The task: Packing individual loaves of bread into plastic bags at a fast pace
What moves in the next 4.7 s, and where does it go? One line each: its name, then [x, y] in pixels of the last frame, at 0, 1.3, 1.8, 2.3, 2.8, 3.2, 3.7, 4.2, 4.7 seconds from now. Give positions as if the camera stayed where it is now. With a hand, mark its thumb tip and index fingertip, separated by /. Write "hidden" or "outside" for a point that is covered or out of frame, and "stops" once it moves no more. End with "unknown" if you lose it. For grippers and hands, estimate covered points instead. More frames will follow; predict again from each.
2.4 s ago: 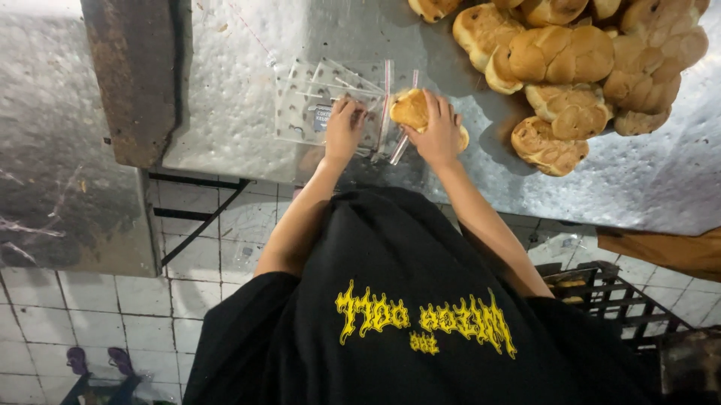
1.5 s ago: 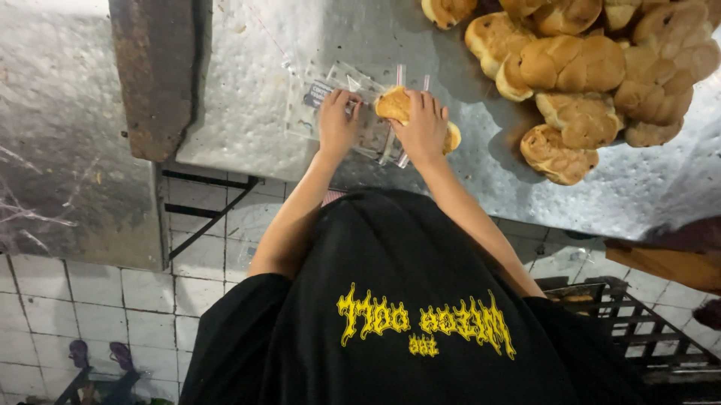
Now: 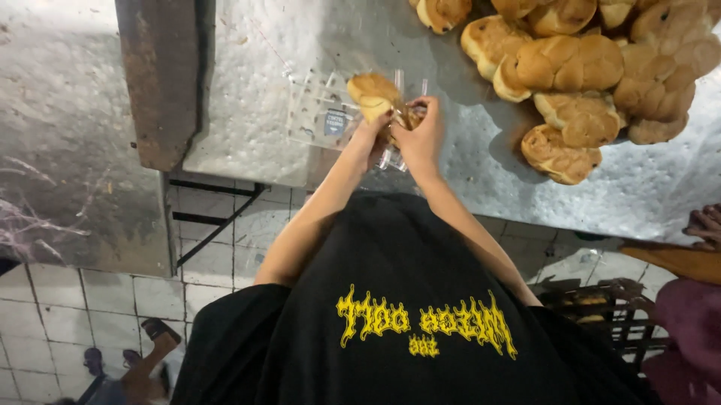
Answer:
braided bread loaf: [381, 104] [356, 94] [363, 90] [379, 106] [197, 41] hidden hidden hidden hidden
clear printed plastic bag: [375, 101] [354, 89] [364, 86] [379, 103] [180, 35] hidden hidden hidden hidden
braided bread loaf: hidden outside outside outside outside outside [424, 101] [413, 126] [374, 121]
left hand: [392, 107]/[391, 101] [348, 88]/[373, 92] [338, 109]/[343, 105] [360, 107]/[355, 116] [144, 58]/[129, 47] [289, 81]/[297, 68] [373, 125]/[377, 124] [372, 121]/[369, 120] [390, 130]/[378, 120]
right hand: [390, 117]/[412, 98] [397, 100]/[400, 87] [383, 96]/[384, 88] [404, 107]/[401, 91] [478, 58]/[510, 31] outside [405, 155]/[418, 110] [397, 148]/[396, 120] [387, 133]/[389, 102]

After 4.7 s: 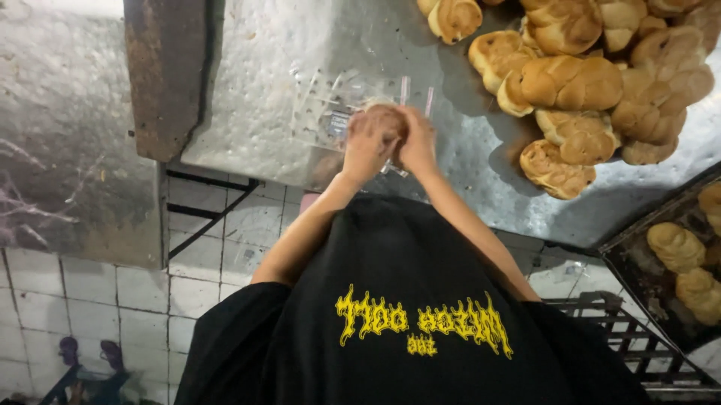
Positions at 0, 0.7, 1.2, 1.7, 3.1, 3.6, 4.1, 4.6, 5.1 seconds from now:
braided bread loaf: [386, 126] [399, 109] [381, 77] [401, 88] [367, 114] outside hidden hidden hidden
clear printed plastic bag: [358, 126] [384, 98] [371, 76] [386, 86] [364, 121] outside hidden hidden hidden
braided bread loaf: hidden hidden hidden hidden [539, 209] [532, 203] [465, 157] [430, 129] [418, 135]
left hand: [395, 136]/[384, 125] [378, 87]/[393, 88] [362, 74]/[385, 71] [397, 115]/[399, 109] [424, 165]/[413, 167] [48, 26]/[64, 25] [382, 138]/[377, 122] [381, 130]/[380, 125] [384, 133]/[380, 129]
right hand: [392, 138]/[395, 108] [400, 130]/[416, 104] [390, 133]/[414, 93] [396, 127]/[402, 92] [390, 134]/[396, 117] [518, 212]/[552, 192] [442, 178]/[480, 144] [401, 148]/[421, 106] [395, 148]/[394, 113]

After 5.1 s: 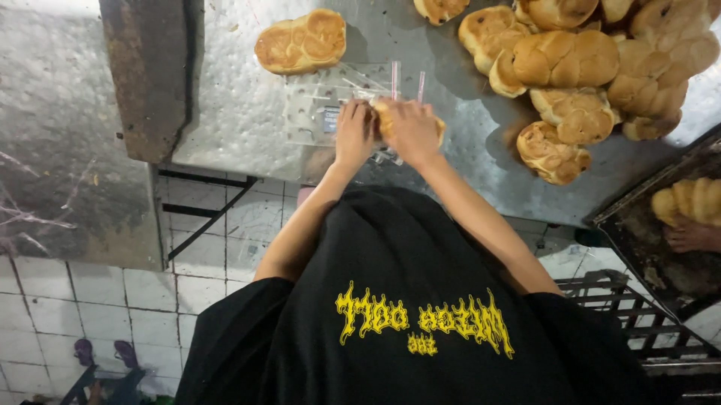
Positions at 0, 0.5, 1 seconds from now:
braided bread loaf: [408, 123] [386, 119] [370, 98]
clear printed plastic bag: [340, 121] [359, 98] [350, 83]
left hand: [374, 122]/[370, 118] [379, 106]/[341, 86] [337, 79]/[374, 73]
right hand: [386, 137]/[384, 101] [382, 125]/[399, 92] [376, 131]/[399, 93]

